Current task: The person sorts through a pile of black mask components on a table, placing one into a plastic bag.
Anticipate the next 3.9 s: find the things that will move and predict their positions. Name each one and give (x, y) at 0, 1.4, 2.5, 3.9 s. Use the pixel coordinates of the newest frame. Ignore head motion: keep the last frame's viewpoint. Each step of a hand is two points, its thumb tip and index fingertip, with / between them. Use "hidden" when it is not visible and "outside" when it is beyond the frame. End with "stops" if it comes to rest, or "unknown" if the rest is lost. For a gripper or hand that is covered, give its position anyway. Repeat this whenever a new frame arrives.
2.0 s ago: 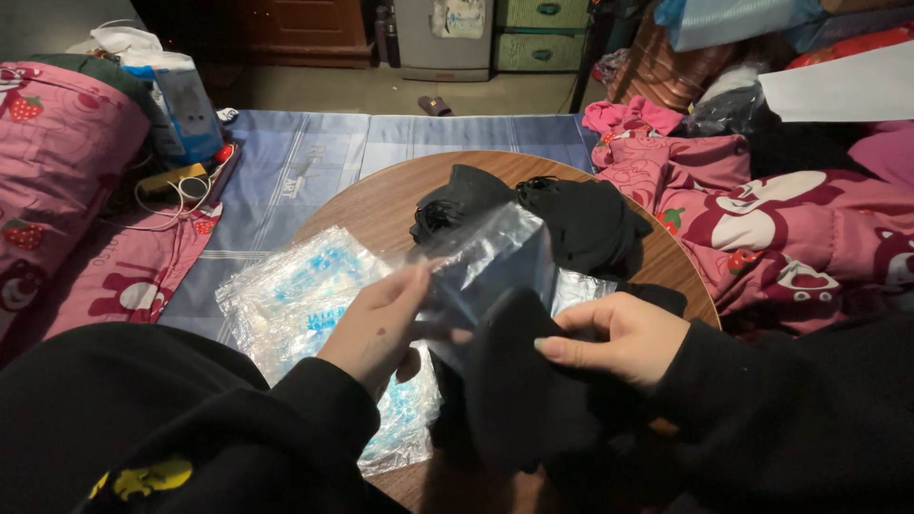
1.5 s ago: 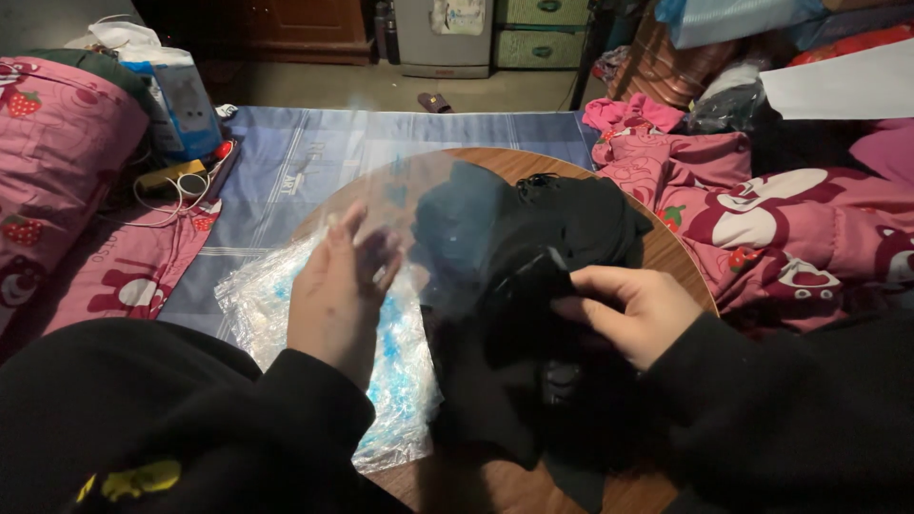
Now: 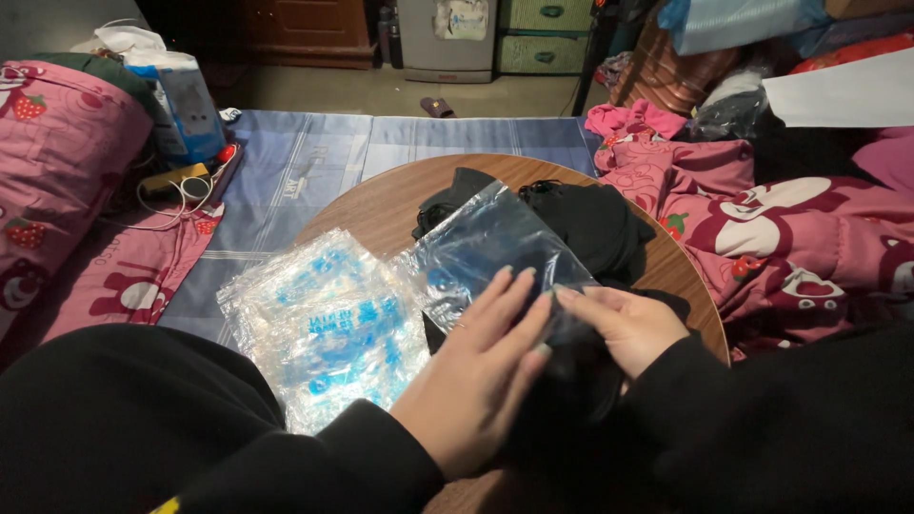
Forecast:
clear plastic bag: (500, 264) (563, 298) (565, 349) (537, 322)
stack of black masks: (560, 364) (542, 312) (529, 346) (540, 336)
left hand: (541, 359)/(551, 301) (582, 399)/(602, 339) (529, 304)/(512, 343) (504, 320)/(503, 350)
right hand: (572, 300)/(559, 299) (569, 321)/(594, 292) (565, 300)/(547, 313) (590, 263)/(570, 276)

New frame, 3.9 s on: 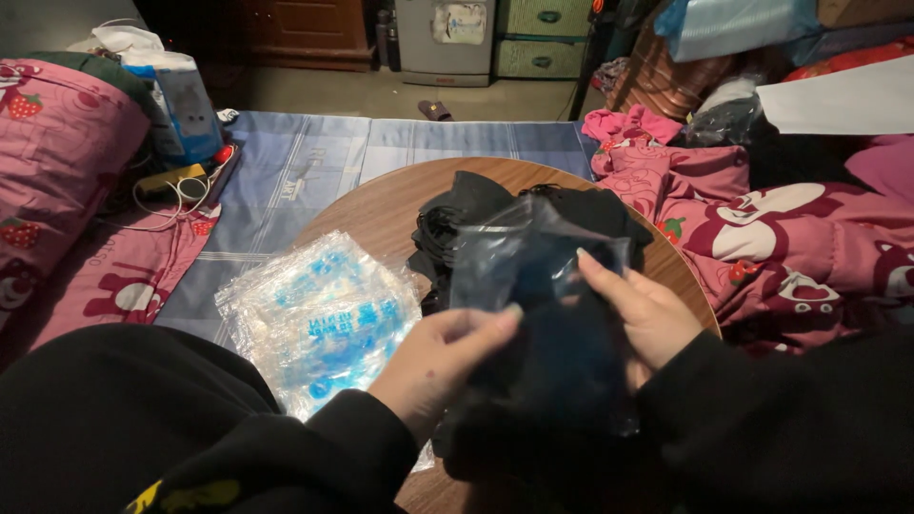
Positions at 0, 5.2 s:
left hand: (507, 319)/(506, 349) (415, 310)/(439, 305)

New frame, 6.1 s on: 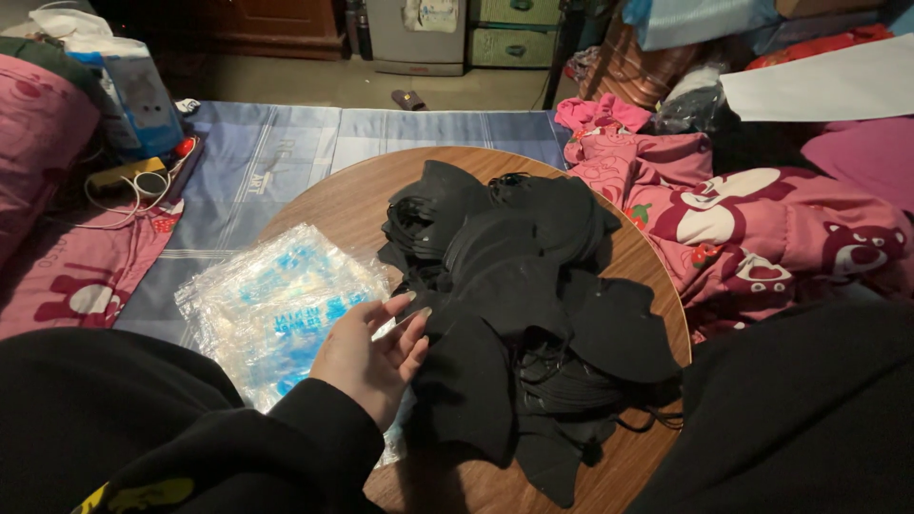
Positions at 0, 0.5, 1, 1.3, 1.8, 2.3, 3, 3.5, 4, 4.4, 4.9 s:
black face mask: (464, 385) (464, 385) (454, 383) (452, 383) (510, 281) (488, 308) (452, 331) (453, 331) (454, 330) (430, 327) (459, 353)
black face mask: (511, 297) (511, 297) (511, 297) (511, 297) (511, 297) (511, 297) (511, 297) (520, 289) (547, 227) (495, 311) (473, 334)
left hand: (377, 307)/(402, 300) (365, 308)/(391, 298) (370, 307)/(396, 301) (381, 306)/(410, 307) (386, 280)/(417, 294) (467, 322)/(464, 372) (441, 298)/(476, 321) (442, 298)/(478, 330) (440, 296)/(473, 330) (442, 285)/(496, 316) (478, 324)/(498, 372)

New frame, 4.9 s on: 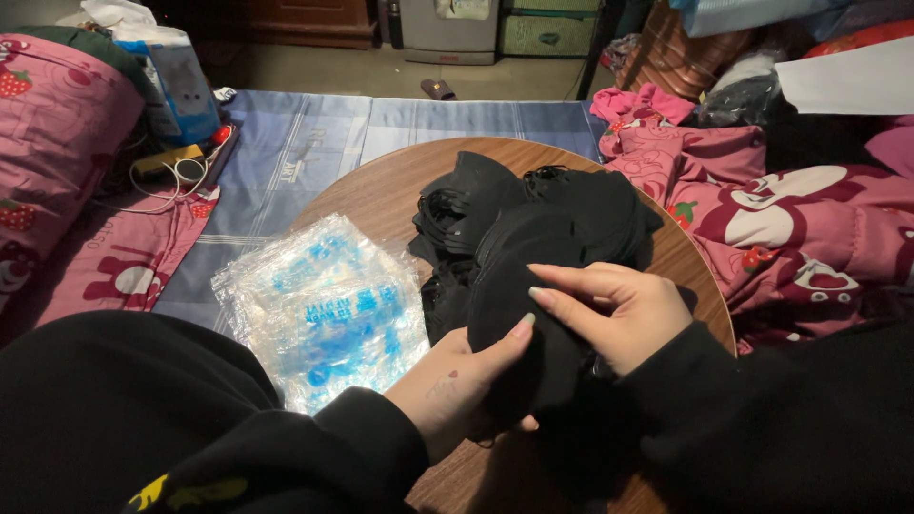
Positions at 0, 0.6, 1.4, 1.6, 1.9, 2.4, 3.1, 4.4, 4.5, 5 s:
black face mask: (507, 350) (510, 352) (510, 337) (472, 310) (458, 301) (467, 300) (470, 293) (501, 343) (504, 329) (521, 360)
black face mask: hidden hidden hidden hidden (544, 276) (553, 275) (542, 293) (522, 322) (512, 317) hidden
left hand: (523, 321)/(541, 370) (521, 316)/(538, 371) (507, 307)/(522, 363) (468, 284)/(494, 327) (437, 268)/(456, 304) (444, 274)/(461, 311) (473, 272)/(522, 319) (510, 305)/(526, 352) (513, 317)/(523, 358) (513, 355)/(522, 373)
right hand: (547, 305)/(536, 277) (546, 304)/(535, 282) (538, 323)/(542, 299) (546, 314)/(552, 307) (564, 299)/(586, 278) (567, 289)/(590, 289) (575, 281)/(578, 252) (542, 302)/(538, 272) (535, 303)/(540, 247) (514, 346)/(500, 272)

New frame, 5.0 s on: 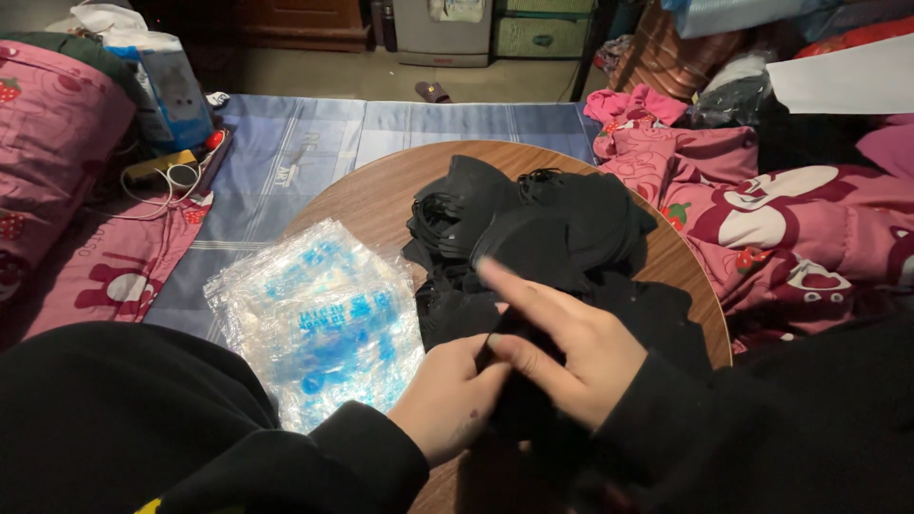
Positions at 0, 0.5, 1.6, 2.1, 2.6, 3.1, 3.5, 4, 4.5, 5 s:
black face mask: (514, 364) (453, 298) (454, 301) (430, 291) stops
black face mask: (657, 321) (657, 321) (645, 285) (748, 180) hidden hidden hidden hidden hidden hidden
left hand: (506, 359)/(515, 376) (437, 271)/(471, 312) (433, 268)/(471, 305) (396, 259)/(444, 289) (395, 258)/(444, 291) (394, 258)/(447, 294) (399, 257)/(445, 296) (399, 256)/(449, 291) stops
right hand: (506, 350)/(491, 276) (623, 320)/(608, 286) (665, 218)/(666, 223) (828, 128)/(812, 165) (648, 256)/(663, 212) (651, 365)/(642, 298) (652, 367)/(639, 305) (648, 286)/(654, 270) (632, 295)/(631, 279) (629, 294)/(619, 283)

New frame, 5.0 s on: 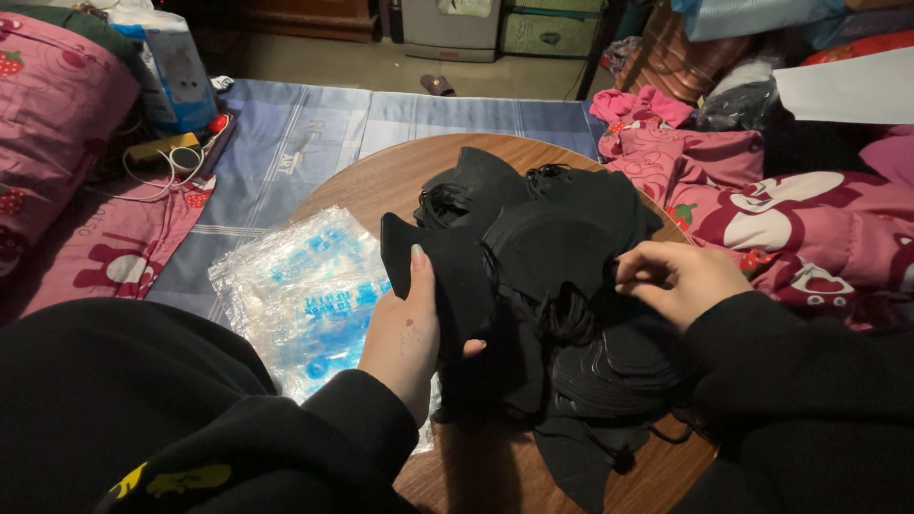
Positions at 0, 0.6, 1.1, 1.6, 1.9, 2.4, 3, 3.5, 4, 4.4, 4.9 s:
black face mask: (444, 283) (446, 284) (469, 290) (483, 305) (480, 295) (495, 314) (517, 338) (510, 326) (520, 349) (446, 262) (390, 251)
black face mask: (638, 317) (638, 319) (593, 256) (554, 334) (549, 332) (540, 322) (531, 328) (521, 318) hidden hidden hidden
left hand: (413, 246)/(458, 280) (415, 246)/(460, 277) (463, 254)/(495, 298) (504, 284)/(537, 346) (499, 282)/(534, 346) (476, 267)/(536, 337) (530, 297)/(550, 367) (524, 312)/(538, 352) (517, 334)/(523, 363) (431, 215)/(451, 279) (364, 209)/(383, 248)
right hand: (636, 293)/(626, 282) (639, 299)/(636, 282) (648, 200)/(669, 198) (539, 311)/(544, 259) (531, 327)/(538, 284) (552, 277)/(569, 290) (546, 297)/(562, 297) (540, 290)/(549, 266) (525, 329)/(505, 255) (579, 292)/(578, 255) (653, 382)/(668, 353)

